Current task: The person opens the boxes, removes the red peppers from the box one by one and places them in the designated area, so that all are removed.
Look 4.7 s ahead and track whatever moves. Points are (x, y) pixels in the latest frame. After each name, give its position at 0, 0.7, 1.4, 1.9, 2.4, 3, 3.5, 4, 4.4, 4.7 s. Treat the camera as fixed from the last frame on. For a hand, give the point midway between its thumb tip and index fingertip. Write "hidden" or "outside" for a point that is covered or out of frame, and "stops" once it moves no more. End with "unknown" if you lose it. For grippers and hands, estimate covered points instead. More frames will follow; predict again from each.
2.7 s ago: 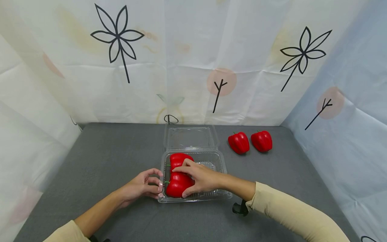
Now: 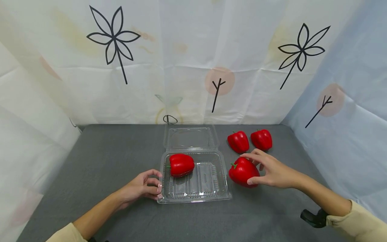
red bell pepper: (244, 172) (268, 162) stops
right hand: (243, 171) (271, 158) (270, 155) (271, 155) (264, 144) (227, 138) (199, 152) (183, 162) (178, 167) (176, 167)

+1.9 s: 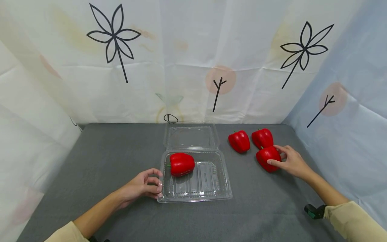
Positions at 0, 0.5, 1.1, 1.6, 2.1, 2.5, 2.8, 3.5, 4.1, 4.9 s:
red bell pepper: (182, 164) (182, 164) (182, 164) (182, 164) (182, 164) (182, 164) (181, 166) (180, 170) (180, 171) (206, 170)
right hand: (272, 155) (265, 144) (227, 138) (199, 151) (183, 162) (178, 166) (176, 167) (176, 169) (176, 170) (203, 170)

